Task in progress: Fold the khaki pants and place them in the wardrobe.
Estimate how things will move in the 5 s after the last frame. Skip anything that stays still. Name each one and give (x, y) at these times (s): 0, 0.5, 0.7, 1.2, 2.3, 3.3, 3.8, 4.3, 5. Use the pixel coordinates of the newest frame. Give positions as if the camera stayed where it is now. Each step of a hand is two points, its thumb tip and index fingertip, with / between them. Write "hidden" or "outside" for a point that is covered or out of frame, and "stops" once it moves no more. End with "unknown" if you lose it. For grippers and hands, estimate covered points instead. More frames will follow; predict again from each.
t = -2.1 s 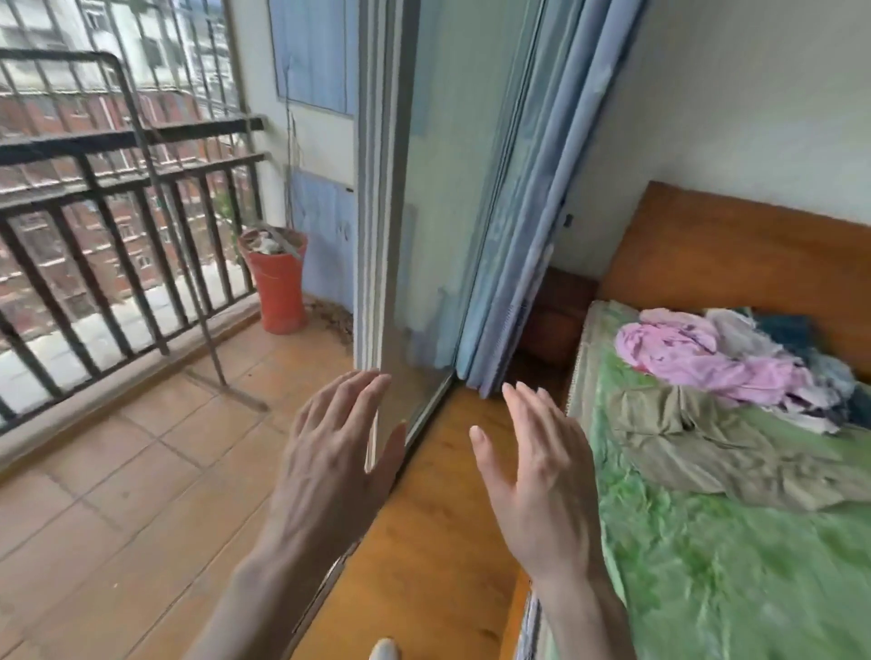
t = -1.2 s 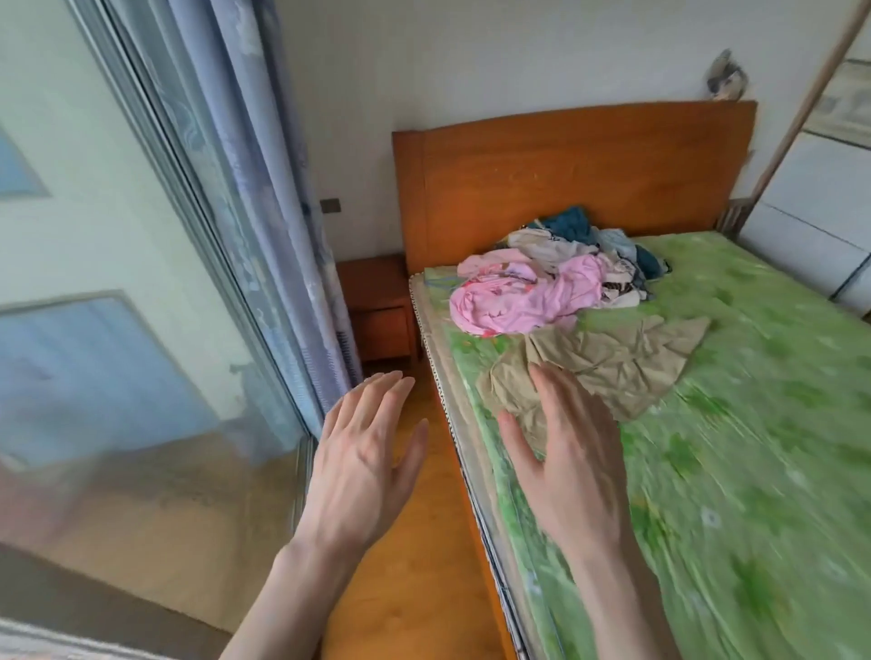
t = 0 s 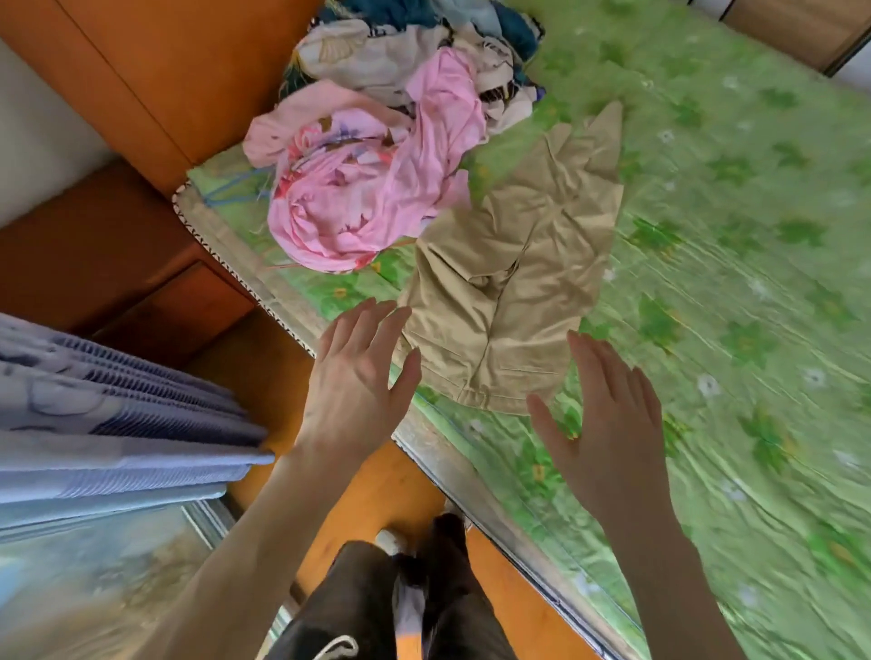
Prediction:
khaki pants: (517, 272) (517, 272) (517, 272) (514, 269) (649, 210) outside outside outside (844, 214)
left hand: (412, 350)/(403, 314) (424, 371)/(419, 349) (419, 388)/(422, 355) (409, 346)/(411, 340) (528, 136)/(543, 106) outside unknown
right hand: (538, 395)/(577, 340) (497, 410)/(515, 362) (501, 418)/(509, 368) (539, 397)/(540, 385) outside unknown

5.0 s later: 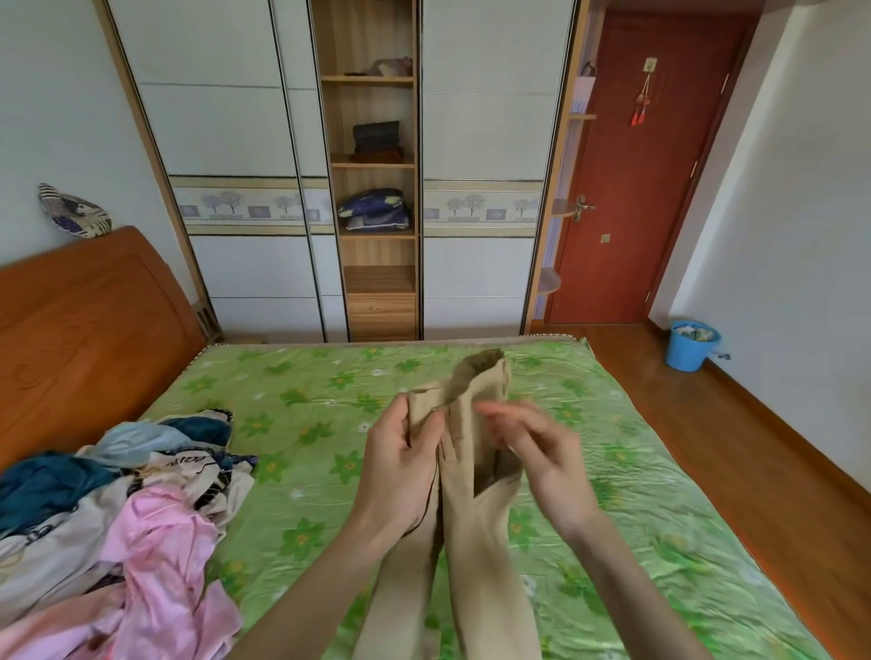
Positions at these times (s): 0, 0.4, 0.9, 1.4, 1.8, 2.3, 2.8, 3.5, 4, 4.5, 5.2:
khaki pants: (460, 517) (464, 507) (466, 446) (465, 348) (454, 271) (469, 231) (454, 507) (459, 605) (459, 605) (462, 636) (461, 613)
left hand: (435, 413)/(445, 409) (400, 366)/(408, 357) (399, 295)/(402, 293) (399, 135)/(403, 132) (392, 83)/(387, 57) (415, 114)/(422, 101) (410, 573)/(422, 566) outside outside outside outside
right hand: (498, 418)/(478, 407) (483, 382)/(494, 369) (527, 307)/(524, 265) (513, 192)/(506, 178) (482, 74)/(489, 70) (518, 114)/(506, 95) (509, 589)/(490, 557) outside outside outside outside

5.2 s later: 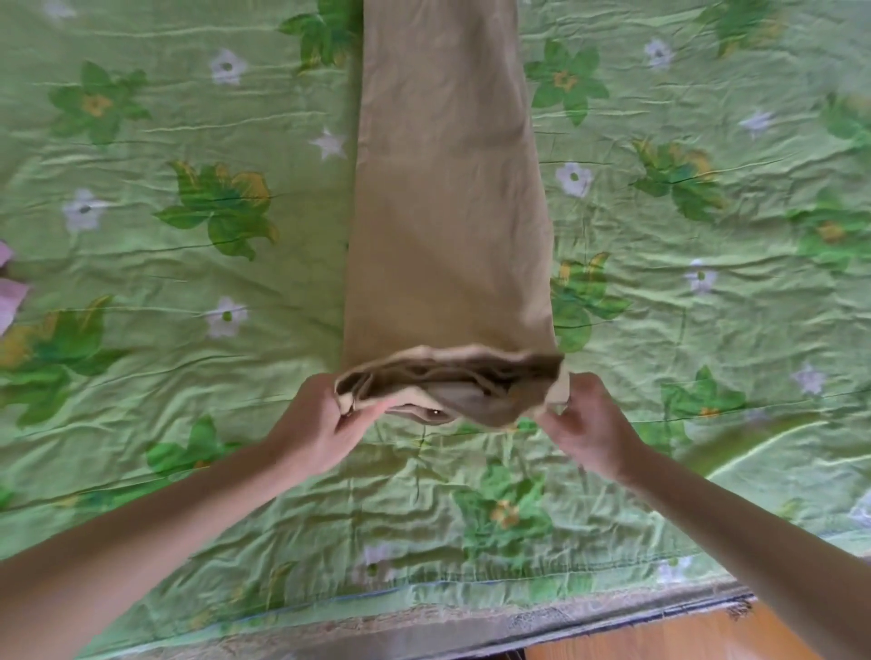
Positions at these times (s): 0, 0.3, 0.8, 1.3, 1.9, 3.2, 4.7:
khaki pants: (449, 231) (450, 213) (449, 210) (449, 204) (444, 191) (446, 217) (444, 214)
left hand: (391, 392)/(393, 388) (395, 315)/(369, 377) (435, 347)/(439, 307) (438, 381)/(430, 295) (391, 368)/(427, 287) (372, 262)/(366, 279) (404, 320)/(410, 329)
right hand: (516, 393)/(515, 387) (521, 330)/(523, 335) (519, 316)/(544, 281) (459, 341)/(483, 272) (512, 399)/(502, 316) (560, 244)/(561, 248) (525, 335)/(504, 306)

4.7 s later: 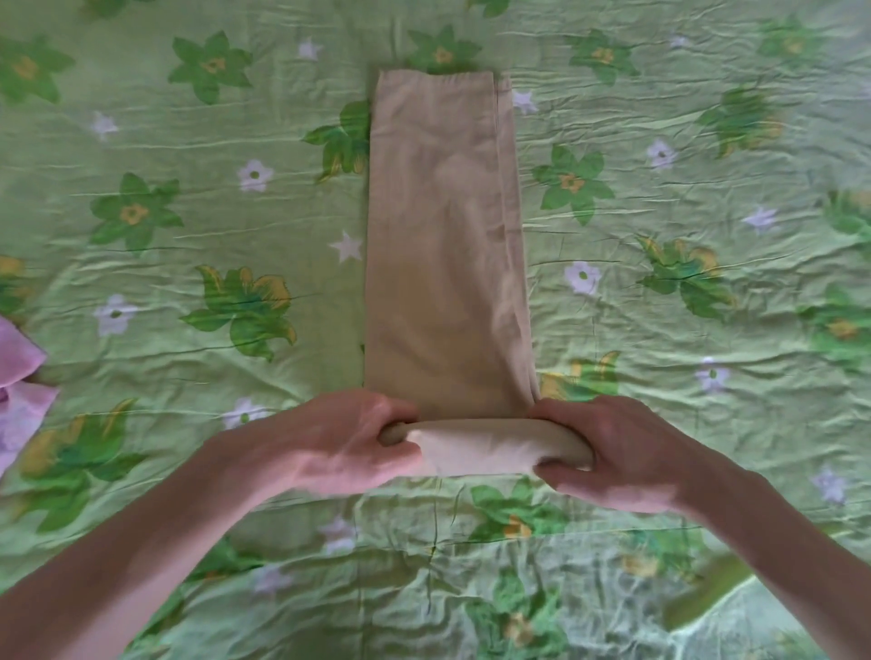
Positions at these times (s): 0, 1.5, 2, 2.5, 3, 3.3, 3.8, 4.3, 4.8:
khaki pants: (456, 313) (447, 291) (447, 298) (457, 330) (455, 318) (451, 313) (450, 310) (451, 316) (458, 321)
left hand: (418, 446)/(424, 453) (442, 396)/(419, 328) (424, 444)/(418, 346) (437, 437)/(441, 419) (400, 317)/(380, 284) (418, 351)/(408, 300) (449, 404)/(420, 317) (407, 379)/(428, 320) (390, 300)/(389, 254)
right hand: (539, 467)/(517, 427) (482, 359)/(500, 309) (495, 437)/(494, 343) (525, 442)/(511, 387) (531, 320)/(555, 281) (511, 359)/(515, 309) (498, 357)/(510, 304) (504, 400)/(504, 325) (534, 323)/(556, 277)

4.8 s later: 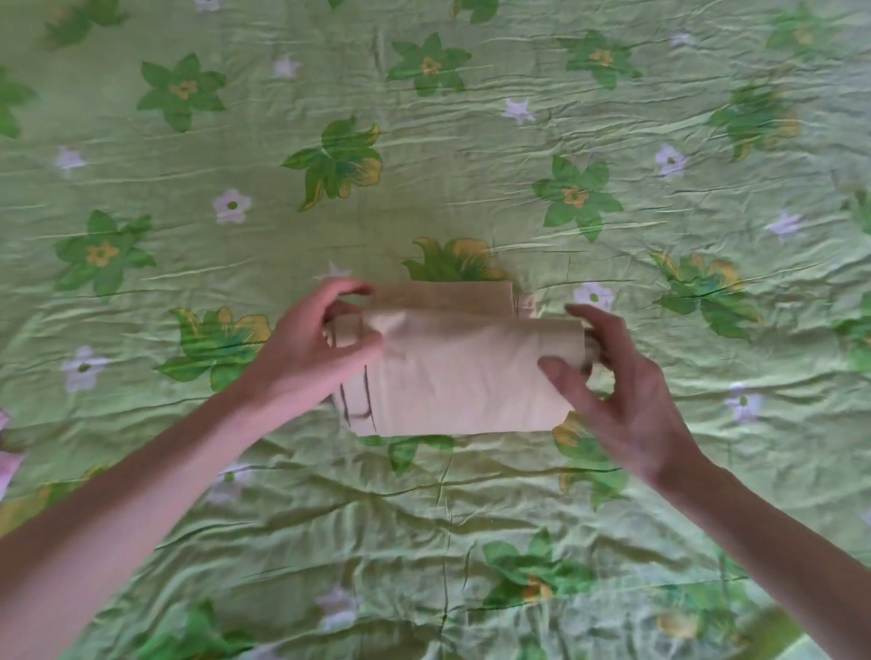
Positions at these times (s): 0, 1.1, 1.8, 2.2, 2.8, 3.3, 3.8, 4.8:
khaki pants: (460, 365) (451, 345) (528, 362) hidden hidden hidden hidden hidden
left hand: (383, 345)/(379, 292) (404, 319)/(351, 343) (436, 334)/(388, 309) unknown
right hand: (546, 366)/(568, 310) (491, 325)/(568, 290) (640, 326)/(632, 322) unknown

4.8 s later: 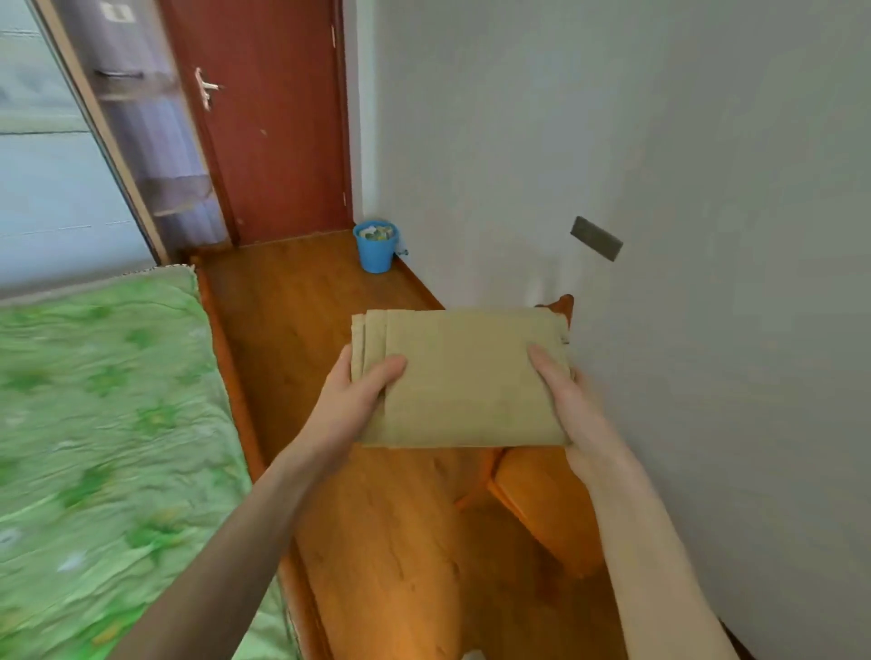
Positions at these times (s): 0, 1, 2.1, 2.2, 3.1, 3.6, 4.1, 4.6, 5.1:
khaki pants: (460, 378) (347, 211) (243, 106) (233, 99) (112, 68) (38, 66) outside outside outside
left hand: (405, 350)/(386, 331) (308, 201)/(290, 198) (214, 94)/(207, 100) (205, 88)/(196, 96) (87, 55)/(76, 68) (17, 57)/outside outside outside outside
right hand: (530, 341)/(529, 342) (378, 179)/(376, 183) (264, 88)/(266, 91) (253, 82)/(255, 83) (123, 49)/(123, 55) (39, 47)/(38, 55) outside outside outside

